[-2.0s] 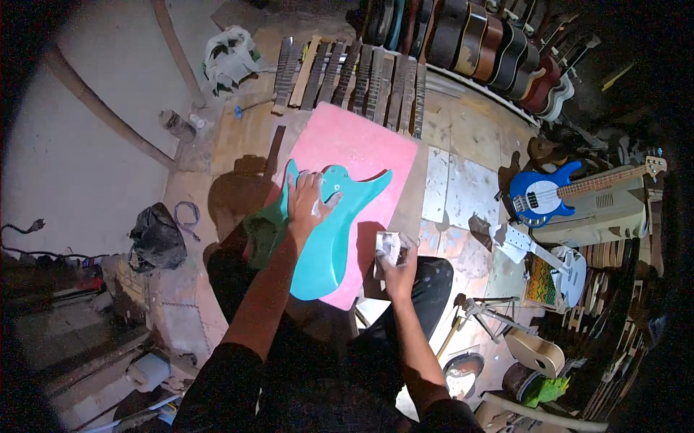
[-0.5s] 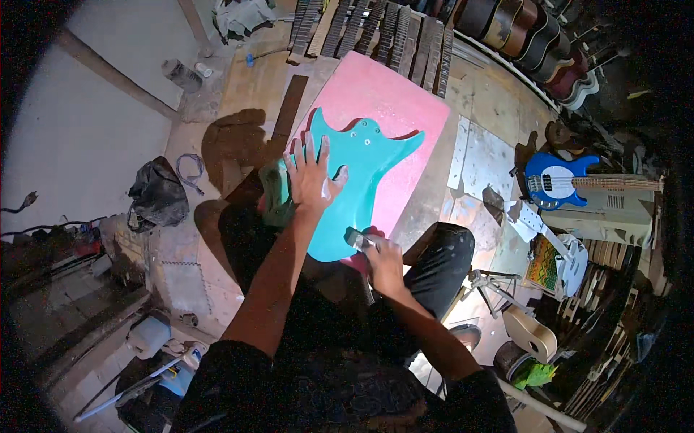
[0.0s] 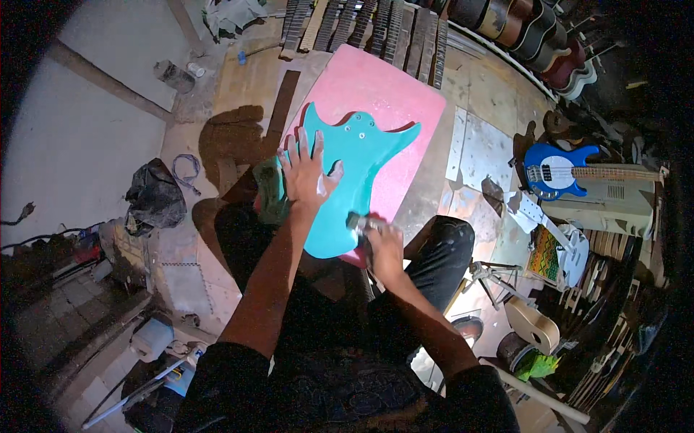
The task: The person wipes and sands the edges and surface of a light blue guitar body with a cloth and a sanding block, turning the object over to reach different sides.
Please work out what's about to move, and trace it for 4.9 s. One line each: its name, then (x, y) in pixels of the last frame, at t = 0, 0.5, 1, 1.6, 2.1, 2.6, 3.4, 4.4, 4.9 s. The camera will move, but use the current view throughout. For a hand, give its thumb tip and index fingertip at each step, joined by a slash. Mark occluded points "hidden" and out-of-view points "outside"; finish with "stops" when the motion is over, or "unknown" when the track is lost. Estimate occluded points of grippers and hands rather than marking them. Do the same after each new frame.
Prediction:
sheet of sandpaper: (359, 224) (369, 189) (380, 169) (365, 211) (375, 187) (380, 174) (377, 178) (398, 195) (397, 200)
wooden sanding block: (362, 225) (372, 191) (382, 172) (367, 213) (376, 189) (381, 176) (379, 180) (395, 192) (394, 196)
left hand: (337, 165)/(317, 133) (338, 165)/(318, 132) (339, 167)/(319, 134) (337, 167)/(316, 134) (338, 166)/(316, 133) (340, 165)/(319, 134) (339, 166)/(317, 134) (361, 181)/(327, 136) (365, 178)/(338, 136)
right hand: (370, 240)/(366, 225) (373, 212)/(372, 198) (380, 197)/(381, 177) (373, 222)/(369, 208) (377, 209)/(377, 194) (384, 199)/(381, 180) (382, 198)/(380, 187) (393, 200)/(401, 188) (394, 204)/(413, 194)

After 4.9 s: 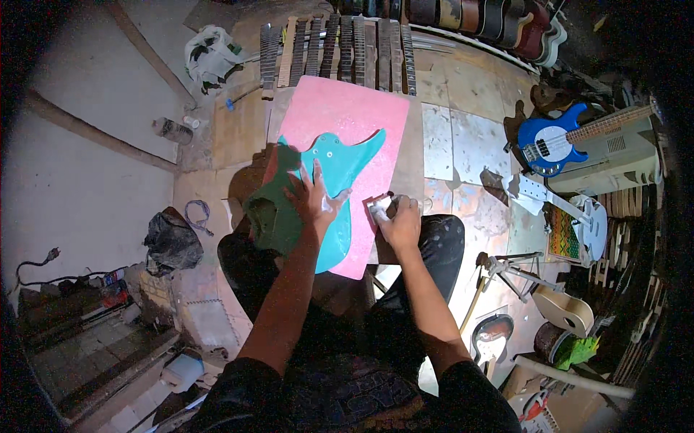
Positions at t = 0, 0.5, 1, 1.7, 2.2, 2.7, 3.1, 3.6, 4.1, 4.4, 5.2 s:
sheet of sandpaper: (381, 208) (380, 211) (374, 219) (363, 208) (364, 206) (365, 205) (361, 212) (362, 200) (360, 205) (362, 194) (350, 218)
wooden sanding block: (380, 206) (379, 210) (389, 212) stops
left hand: (349, 194)/(314, 161) (331, 203)/(307, 171) (323, 200)/(301, 175) (325, 201)/(305, 175) stops
right hand: (378, 212)/(395, 199) (378, 214)/(380, 203) (372, 203)/(363, 207) (355, 205)/(364, 214) (356, 207)/(365, 211) (356, 206)/(367, 209) (353, 207)/(363, 210) (354, 203)/(364, 206) (353, 204)/(361, 203) (355, 198)/(364, 201) (345, 223)/(351, 217)

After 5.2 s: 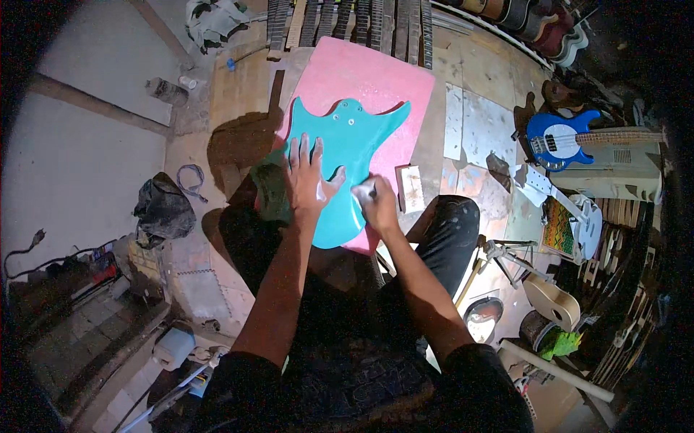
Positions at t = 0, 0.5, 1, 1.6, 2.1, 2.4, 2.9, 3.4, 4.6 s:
sheet of sandpaper: (363, 192) (361, 201) (363, 227) (367, 194) (366, 220) (368, 201) (365, 221) (372, 161) (389, 133)
right hand: (358, 197)/(365, 190) (354, 204)/(362, 201) (354, 224)/(362, 220) (359, 202)/(364, 198) (359, 214)/(367, 211) (359, 204)/(369, 203) (358, 214)/(368, 212) (368, 155)/(376, 156) (381, 132)/(388, 137)

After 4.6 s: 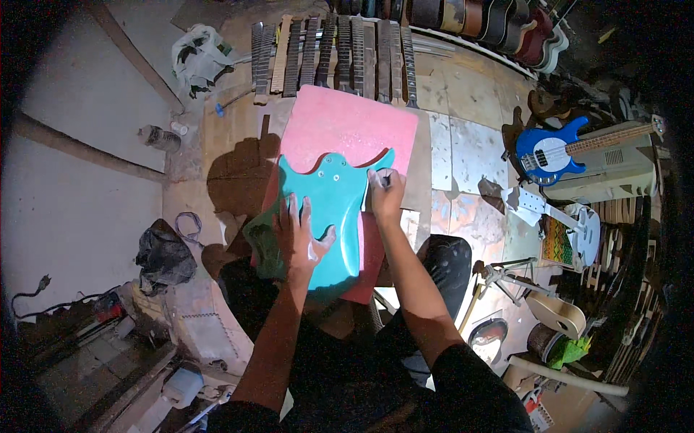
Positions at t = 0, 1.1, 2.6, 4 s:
sheet of sandpaper: (375, 181) (352, 216) (376, 187) (359, 232)
right hand: (367, 181)/(375, 185) (347, 213)/(354, 214) (374, 180)/(380, 186) (357, 228)/(359, 225)

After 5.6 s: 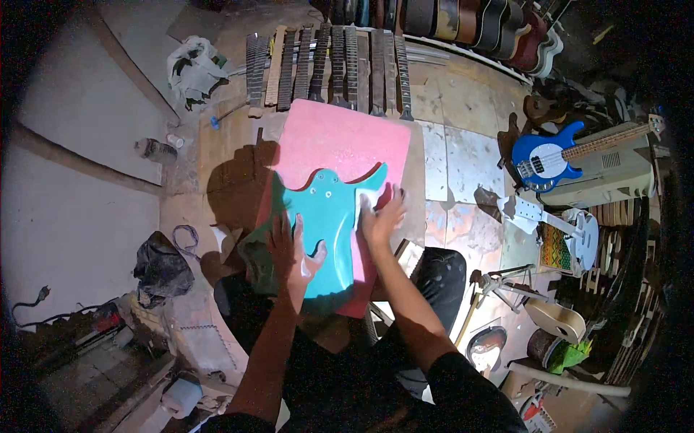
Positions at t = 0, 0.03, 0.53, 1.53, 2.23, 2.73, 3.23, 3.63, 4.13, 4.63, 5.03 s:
light blue guitar body: (316, 238) (316, 239) (314, 238) (312, 234) (319, 225) (314, 277) (314, 269) (311, 261) (314, 237) (317, 252) (317, 255)
sheet of sandpaper: (367, 200) (371, 193) (377, 175) (426, 229) (419, 242) (385, 225) (364, 216) (348, 228) (302, 312) (329, 304) (323, 285)
left hand: (322, 244)/(301, 217) (323, 243)/(301, 217) (322, 246)/(299, 217) (373, 193)/(363, 171) (338, 118)/(284, 73) (255, 243)/(209, 235) (269, 250)/(233, 251) (270, 250)/(239, 238) (257, 254)/(263, 232) (299, 271)/(290, 244) (311, 277)/(287, 259)
right hand: (358, 200)/(391, 190) (361, 194)/(393, 185) (371, 170)/(394, 170) (430, 224)/(426, 219) (420, 233)/(415, 233) (375, 248)/(387, 220) (354, 251)/(355, 219) (349, 263)/(352, 227) (318, 345)/(303, 311) (329, 348)/(313, 314) (328, 307)/(327, 271)

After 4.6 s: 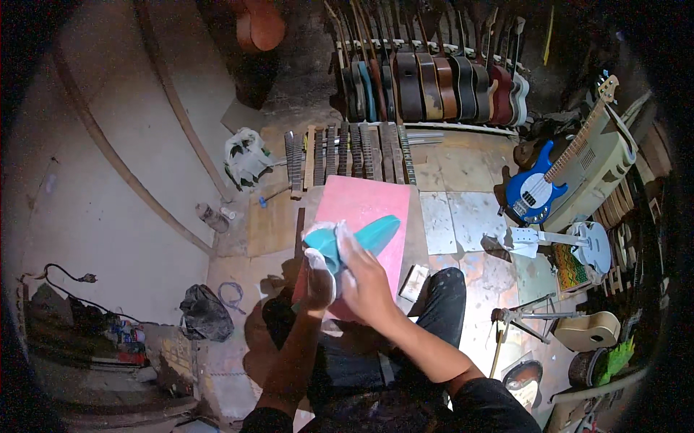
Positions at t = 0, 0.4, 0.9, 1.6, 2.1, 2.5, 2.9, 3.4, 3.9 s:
light blue guitar body: (342, 249) (341, 249) (335, 252) (338, 252) (347, 235) (362, 207) (355, 197) (353, 232) (367, 235)
sheet of sandpaper: (344, 235) (344, 254) (354, 241) (366, 257) (365, 252) (376, 224) (372, 215) (381, 213) (355, 238)
left hand: (329, 259)/(324, 247) (338, 265)/(322, 252) (307, 245)/(289, 234) (297, 218)/(308, 208) (340, 214)/(313, 206) (377, 285)/(347, 246) (376, 255)/(348, 238) (338, 226)/(323, 229) (337, 225)/(339, 231)
right hand: (346, 278)/(335, 237) (348, 278)/(345, 239) (360, 263)/(358, 234) (370, 272)/(362, 241) (347, 265)/(359, 234) (359, 231)/(372, 208) (360, 225)/(362, 210) (389, 240)/(379, 211) (362, 271)/(356, 237)

